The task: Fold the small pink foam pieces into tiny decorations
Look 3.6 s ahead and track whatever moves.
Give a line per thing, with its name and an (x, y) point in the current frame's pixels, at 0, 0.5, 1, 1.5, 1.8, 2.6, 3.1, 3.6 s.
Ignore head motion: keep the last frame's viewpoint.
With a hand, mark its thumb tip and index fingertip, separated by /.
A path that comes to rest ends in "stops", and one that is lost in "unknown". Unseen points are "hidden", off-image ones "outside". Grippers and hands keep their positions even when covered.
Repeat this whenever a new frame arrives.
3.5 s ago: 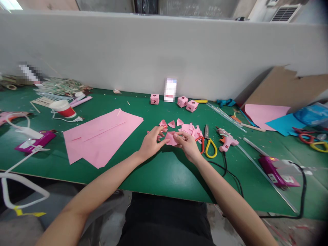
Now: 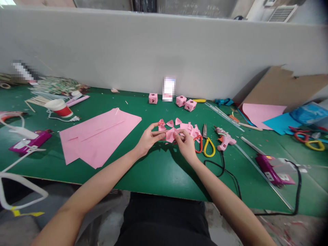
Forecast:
small pink foam piece: (172, 135) (171, 140) (171, 141) (167, 143) (167, 145) (168, 145) (167, 141) (169, 141)
left hand: (166, 134)/(162, 124) (166, 133)/(160, 125) (169, 137)/(165, 130) (168, 137)/(162, 128) (169, 140)/(164, 129) (169, 140)/(164, 129) (166, 136)/(164, 128) (167, 138)/(162, 128)
right hand: (174, 133)/(175, 135) (172, 135)/(171, 134) (171, 135)/(171, 137) (170, 136)/(171, 138) (169, 137)/(169, 139) (170, 135)/(171, 139) (169, 137)/(170, 136) (171, 136)/(171, 133)

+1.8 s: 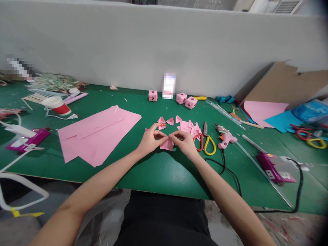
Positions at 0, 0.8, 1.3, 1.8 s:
right hand: (169, 135)/(170, 138) (171, 134)/(171, 138) (169, 135)/(170, 134) (171, 134)/(172, 131)

